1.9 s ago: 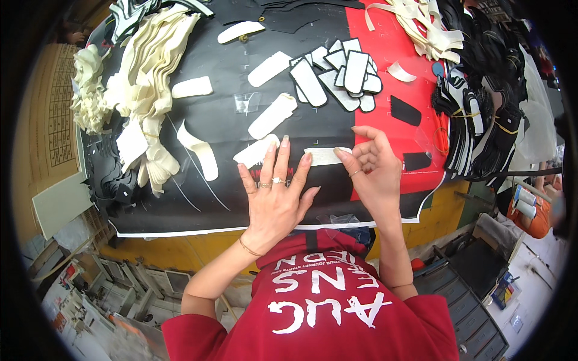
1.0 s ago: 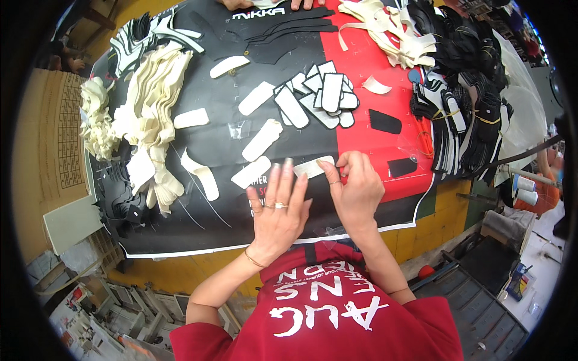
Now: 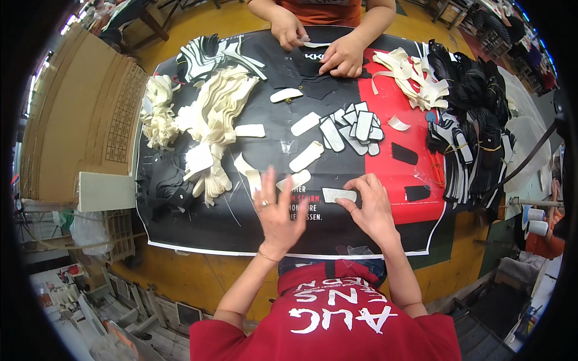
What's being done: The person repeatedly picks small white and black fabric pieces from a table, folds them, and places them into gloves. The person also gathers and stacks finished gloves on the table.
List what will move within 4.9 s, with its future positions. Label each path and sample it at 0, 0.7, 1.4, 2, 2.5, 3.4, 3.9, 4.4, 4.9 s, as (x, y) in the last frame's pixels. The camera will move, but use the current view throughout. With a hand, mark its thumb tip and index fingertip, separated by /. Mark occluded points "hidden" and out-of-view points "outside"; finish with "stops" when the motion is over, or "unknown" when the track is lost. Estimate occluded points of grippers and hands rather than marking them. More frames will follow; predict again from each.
white fabric strip on black backing: (340, 195) (363, 125) stops
white fabric strip: (294, 180) (335, 210) (354, 218) (341, 206) (337, 213) (392, 189) (362, 209) (433, 217) (424, 221)
black fabric tab: (417, 192) (417, 192) (417, 192) (417, 192) (417, 192) (417, 192) (417, 192) (417, 192) (396, 193)
left hand: (305, 201)/(288, 176) (321, 218)/(324, 211) (332, 225)/(339, 221) (335, 221)/(337, 216) (334, 222)/(334, 218) (257, 200)/(257, 172) (354, 209)/(353, 190) (414, 223)/(431, 209) (377, 231)/(386, 196)
right hand: (343, 199)/(350, 186) (337, 214)/(337, 207) (353, 216)/(349, 218) (336, 234)/(349, 212) (353, 219)/(344, 217) (393, 199)/(391, 196) (378, 221)/(393, 201) (422, 219)/(427, 204) (413, 216)/(414, 210)

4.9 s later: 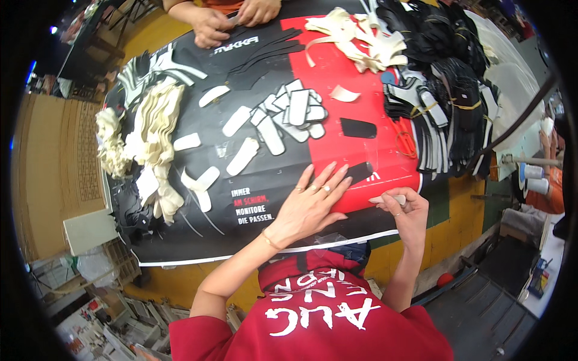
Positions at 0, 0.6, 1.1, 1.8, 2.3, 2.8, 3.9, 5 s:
white fabric strip: (397, 200) (295, 186) (294, 183) (293, 182) (293, 182) (292, 185) (294, 180) (300, 189)
black fabric tab: (358, 173) (293, 189) (296, 191) (296, 191) (296, 191) (297, 190) hidden (301, 190)
left hand: (344, 217)/(347, 179) (292, 219)/(276, 187) (296, 220)/(281, 188) (295, 218)/(281, 189) (294, 217)/(281, 188) (293, 217)/(284, 183) (287, 215)/(281, 183) (303, 219)/(294, 188)
right hand: (384, 196)/(386, 188) (294, 181)/(297, 170) (295, 178)/(299, 176) (295, 176)/(297, 176) (295, 176)/(296, 175) (296, 178)/(301, 168) (281, 205)/(286, 177) (306, 194)/(306, 171)

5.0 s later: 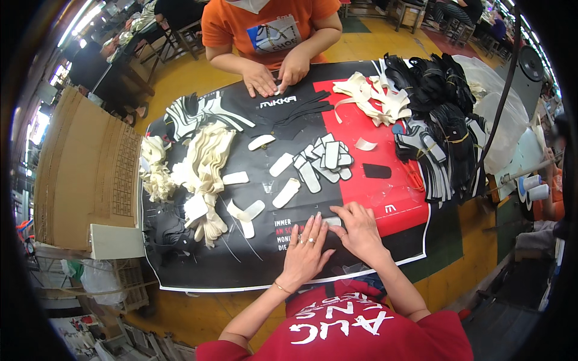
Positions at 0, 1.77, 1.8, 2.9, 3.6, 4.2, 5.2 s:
white fabric strip: (331, 222) (316, 168) stops
white fabric strip: (253, 210) (307, 238) (311, 237) (327, 242) (320, 218) stops
black fabric tab: (377, 171) (377, 171) (377, 171) (377, 171) (324, 228) stops
left hand: (331, 251)/(325, 223) (299, 244)/(296, 225) (300, 245)/(295, 222) (313, 259)/(316, 254) (308, 238)/(307, 224) stops
right hand: (335, 228)/(335, 208) (310, 238)/(307, 224) (315, 234)/(312, 226) (329, 248)/(333, 244) (317, 216)/(320, 216) (318, 217)/(321, 217) (332, 216)/(337, 215)

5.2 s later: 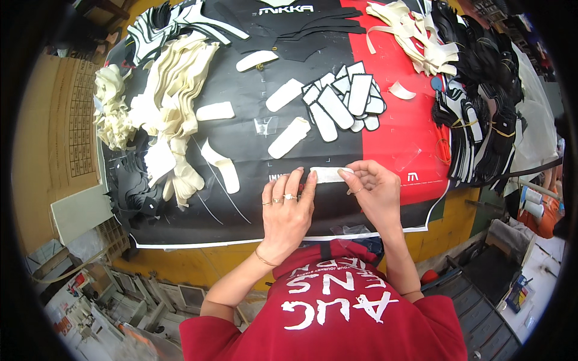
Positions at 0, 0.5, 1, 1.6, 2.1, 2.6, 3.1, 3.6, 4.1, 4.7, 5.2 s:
bunch of black-edged white fabric tabs: (343, 102) (343, 102) (343, 102) (343, 102) (343, 102) (340, 97) (332, 95) (356, 107) (335, 165) (348, 208) (366, 201)
left hand: (304, 196)/(314, 174) (302, 196)/(309, 175) (301, 195)/(307, 173) (301, 187)/(308, 170) (264, 147)/(255, 133) (323, 124)/(297, 99) (315, 111)/(300, 93) (295, 113)/(292, 90) (315, 117)/(310, 106) (342, 149)/(358, 127) (341, 156)/(343, 139)
right hand: (343, 172)/(347, 169) (340, 170)/(351, 160) (343, 170)/(363, 164) (352, 188)/(366, 161) (330, 180)/(342, 164) (341, 95)/(370, 65) (332, 106)/(344, 68) (352, 123)/(381, 75) (341, 176)/(330, 144) (363, 210)/(351, 197) (370, 213)/(371, 186)

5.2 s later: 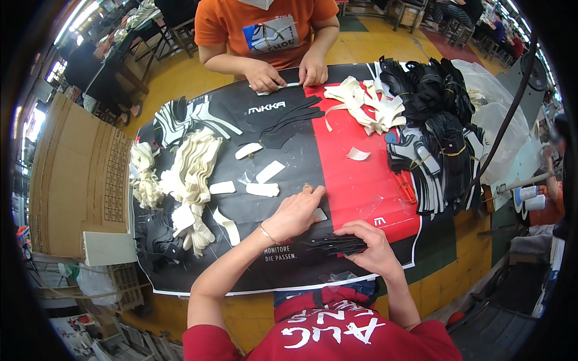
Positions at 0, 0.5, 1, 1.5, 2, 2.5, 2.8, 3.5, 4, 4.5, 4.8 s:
bunch of black-edged white fabric tabs: (336, 245) (337, 246) (320, 228) (299, 211) (304, 216) (308, 210) (311, 214) (308, 211) (312, 214) stops
left hand: (319, 216)/(318, 202) (318, 220)/(317, 206) (307, 221)/(314, 221) (300, 206)/(288, 190) (294, 209)/(292, 197) (288, 196)/(293, 189) (324, 219)/(301, 196) (288, 199)/(290, 193) (303, 211)/(304, 204) (321, 211)/(308, 197) (324, 212)/(310, 197)
right hand: (344, 255)/(339, 232) (347, 253)/(339, 231) (329, 240)/(317, 214) (307, 224)/(299, 186) (314, 225)/(307, 189) (309, 219)/(311, 187) (318, 222)/(312, 193) (310, 224)/(313, 180) (314, 227)/(314, 185) (318, 223)/(314, 197) (316, 223)/(313, 187)

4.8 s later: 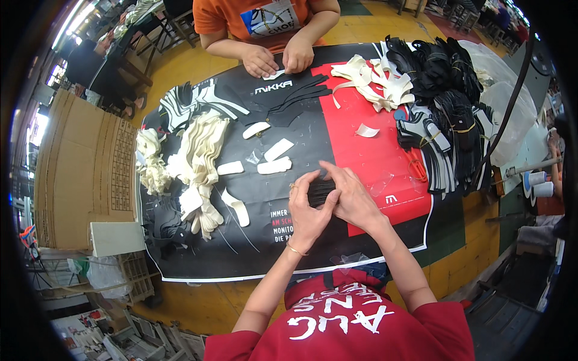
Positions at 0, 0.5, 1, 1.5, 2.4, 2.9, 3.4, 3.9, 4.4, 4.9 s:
bunch of black-edged white fabric tabs: (322, 193) (331, 191) (325, 188) (314, 213) (323, 238) (315, 231) (329, 293) (334, 304) (325, 291) (285, 247)
left hand: (335, 190)/(319, 175) (337, 189)/(328, 176) (327, 182)/(320, 167) (314, 206)/(317, 188) (316, 224)/(330, 212) (309, 229)/(316, 203) (334, 289)/(346, 264) (322, 315)/(344, 293) (333, 298)/(343, 288) (297, 261)/(305, 237)
right hand: (327, 202)/(323, 164) (332, 200)/(332, 159) (326, 196)/(326, 161) (314, 223)/(321, 192) (343, 235)/(342, 228) (336, 232)/(337, 234) (332, 291)/(316, 262) (323, 304)/(316, 292) (327, 286)/(320, 263) (415, 165)/(420, 162)

